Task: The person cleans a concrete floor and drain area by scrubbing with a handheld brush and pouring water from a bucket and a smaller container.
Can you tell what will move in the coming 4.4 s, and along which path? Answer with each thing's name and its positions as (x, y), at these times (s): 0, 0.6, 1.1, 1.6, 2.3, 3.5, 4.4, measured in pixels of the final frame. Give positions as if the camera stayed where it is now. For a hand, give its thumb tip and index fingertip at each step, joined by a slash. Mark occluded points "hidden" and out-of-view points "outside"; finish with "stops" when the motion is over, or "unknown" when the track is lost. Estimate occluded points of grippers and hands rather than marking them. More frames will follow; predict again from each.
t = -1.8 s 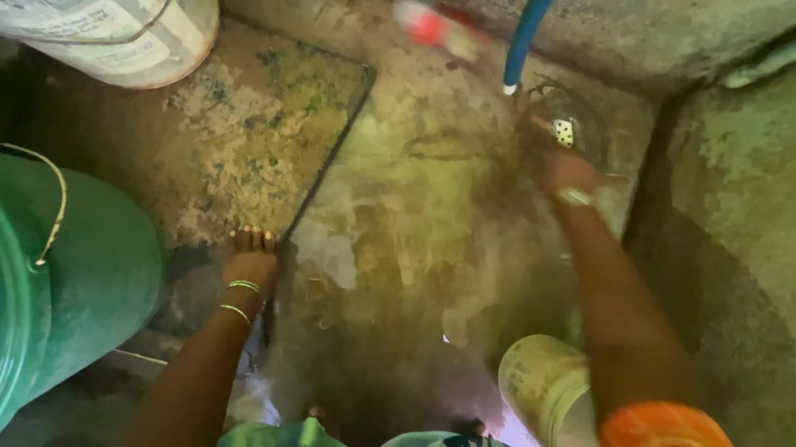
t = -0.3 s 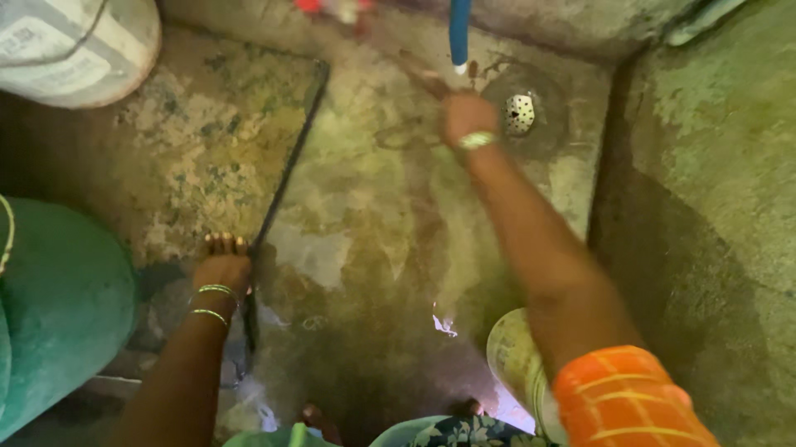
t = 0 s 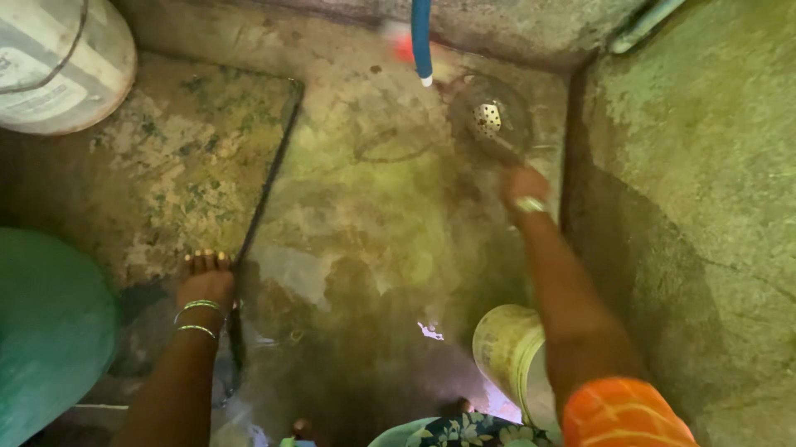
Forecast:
long-handled brush with red bristles: (454, 99) (356, 110) (549, 157) (479, 102) (535, 87) (504, 92) (579, 237)
left hand: (229, 293)/(220, 252) (223, 278)/(219, 261) (225, 265)/(223, 246) (220, 294)/(210, 249) (230, 293)/(219, 243) (228, 289)/(216, 241) (217, 266)/(209, 242)
right hand: (477, 166)/(484, 145) (401, 197)/(409, 188) (532, 211)/(536, 205) (473, 109)/(449, 120) (446, 138)/(427, 153) (462, 119)/(446, 135) (602, 324)/(602, 284)

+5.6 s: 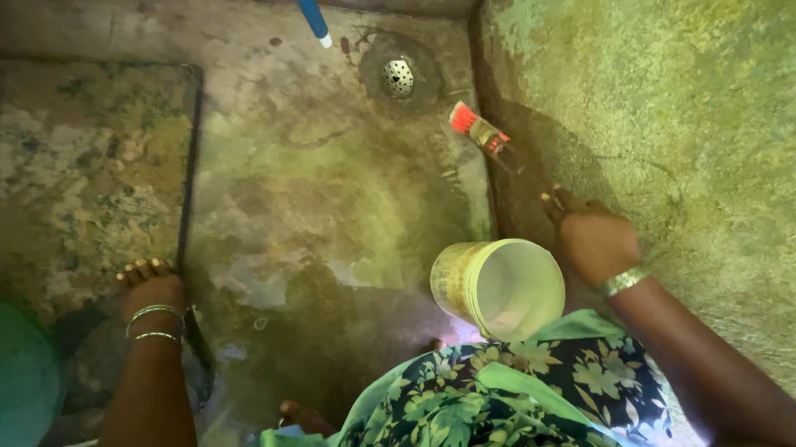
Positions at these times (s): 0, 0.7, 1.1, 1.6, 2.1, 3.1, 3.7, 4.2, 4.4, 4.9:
long-handled brush with red bristles: (510, 161) (489, 144) (479, 71) (487, 100) (495, 144) (481, 88) (321, 72) (366, 62) (418, 59) (285, 83)
left hand: (169, 276)/(153, 255) (189, 287)/(163, 253) (178, 279)/(158, 251) (176, 276)/(160, 251) (178, 272)/(162, 249) (186, 283)/(164, 255) (179, 272)/(161, 249) (175, 268)/(157, 246) stops
right hand: (567, 230)/(549, 204) (472, 211)/(482, 192) (478, 141)/(488, 117) (475, 184)/(484, 161) (478, 208)/(492, 194) (473, 156)/(480, 125) (394, 156)/(393, 152) (395, 150)/(392, 134) (440, 140)/(436, 133) (391, 159)/(387, 146)

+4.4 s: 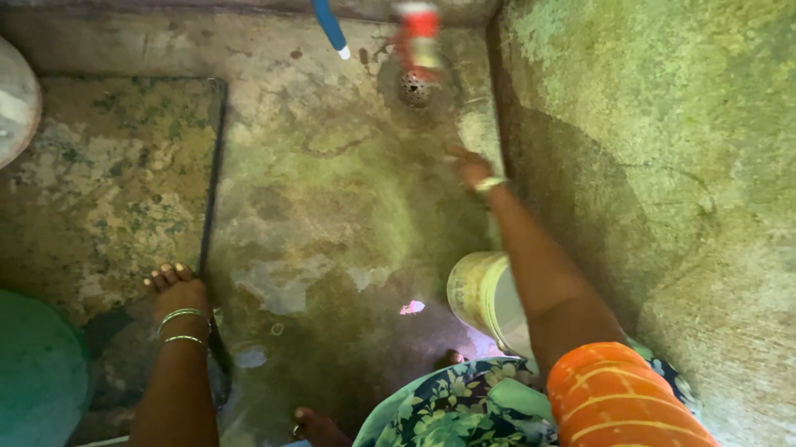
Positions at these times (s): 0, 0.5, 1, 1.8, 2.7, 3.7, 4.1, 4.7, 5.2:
long-handled brush with red bristles: (430, 87) (303, 109) (389, 127) (295, 183) (524, 200) (486, 166) (509, 164) (485, 253) (498, 251)
small pale plastic bucket with handle: (495, 300) (495, 300) (495, 300) (495, 300) (506, 351) (133, 212) (344, 336) (306, 412) (310, 423)
left hand: (191, 285)/(176, 261) (190, 280)/(174, 259) (193, 278)/(177, 257) (340, 281)/(324, 272) (476, 368)/(475, 359) (178, 220)/(129, 209) (348, 354)/(312, 332) (331, 392)/(298, 369) outside/(286, 429)
right hand: (451, 164)/(447, 157) (402, 181)/(399, 169) (408, 213)/(406, 201) (363, 254)/(360, 244) (548, 288)/(551, 240) (516, 236)/(510, 205) (542, 240)/(534, 199) (539, 295)/(519, 268) (545, 297)/(530, 277)

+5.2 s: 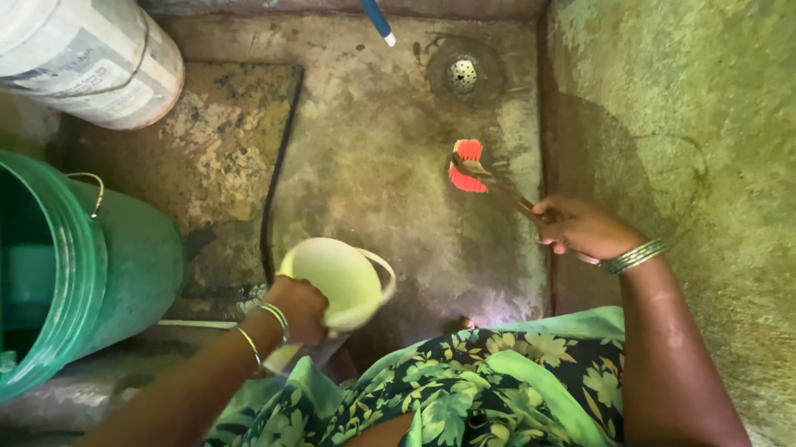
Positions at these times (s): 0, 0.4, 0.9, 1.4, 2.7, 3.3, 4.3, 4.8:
long-handled brush with red bristles: (504, 192) (515, 180) (632, 96) (696, 64) (592, 98) (644, 119) (776, 269) (781, 276)
small pale plastic bucket with handle: (326, 298) (383, 307) (478, 276) (527, 90) (372, 9) (321, 235) (523, 267) (459, 243)
left hand: (328, 335)/(311, 316) (377, 361)/(366, 338) (521, 256)/(502, 232) (521, 151)/(494, 134) (387, 50)/(346, 25) (334, 267)/(304, 246) (589, 293)/(561, 244) (454, 312)/(423, 279)
right hand: (541, 235)/(534, 222) (547, 227)/(541, 210) (650, 181)/(653, 145) (694, 182)/(713, 125) (622, 183)/(623, 147) (674, 229)/(682, 182) (782, 351)/outside (772, 358)/(790, 289)

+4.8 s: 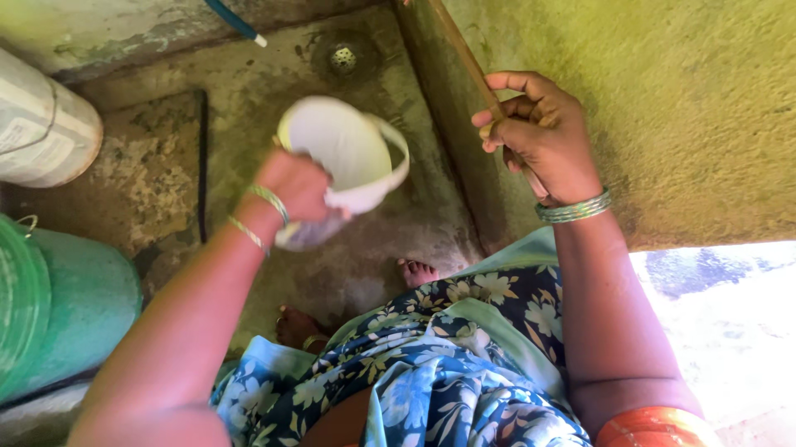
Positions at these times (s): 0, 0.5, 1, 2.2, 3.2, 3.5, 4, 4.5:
long-handled brush with red bristles: (473, 68) (468, 67) (466, 65) (454, 43) (335, 221) (381, 116) (294, 159) (372, 75)
small pale plastic bucket with handle: (336, 168) (386, 258) (375, 161) (322, 81) (241, 244) (246, 249) (254, 248) (254, 248)
left hand: (339, 218)/(308, 200) (436, 298)/(428, 278) (396, 203)/(365, 199) (364, 103)/(337, 112) (281, 269)/(269, 281) (282, 260)/(262, 270) (253, 248)/(221, 224) (246, 251)/(215, 227)
right hand: (497, 130)/(493, 79) (499, 127)/(493, 78) (501, 131)/(497, 86) (500, 123)/(495, 78) (394, 240)/(378, 228) (425, 155)/(420, 145) (344, 198)/(351, 197) (380, 135)/(386, 136)

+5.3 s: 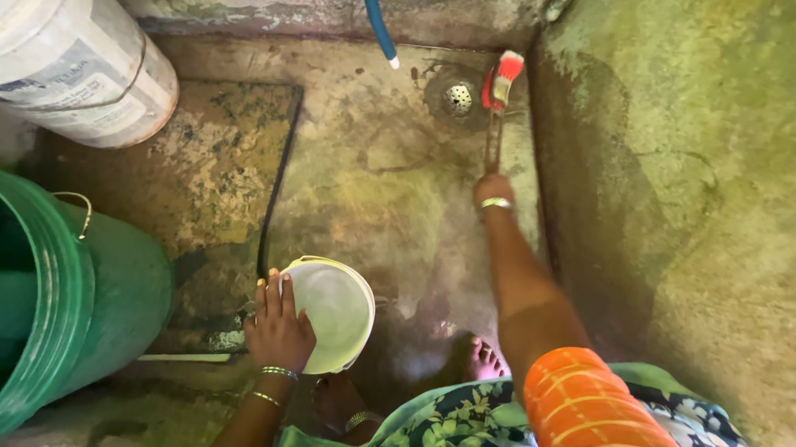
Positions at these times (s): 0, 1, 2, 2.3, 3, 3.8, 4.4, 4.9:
long-handled brush with red bristles: (496, 122) (468, 263) (585, 364) (582, 336) (567, 343) (561, 285) (522, 208) (401, 238)
small pale plastic bucket with handle: (321, 315) (322, 323) (297, 335) stops
left hand: (302, 314)/(283, 276) (293, 334)/(289, 310) (373, 319)/(356, 286) (373, 316)/(359, 287) (375, 322)/(361, 293) (379, 321)/(356, 285) (374, 316)/(351, 285) (368, 313)/(348, 283)
right hand: (481, 178)/(485, 186) (489, 334)/(488, 326) (634, 349)/(642, 341) (622, 312)/(639, 302) (594, 325)/(602, 319) (599, 292)/(611, 291) (545, 269)/(548, 261) (446, 317)/(445, 287)

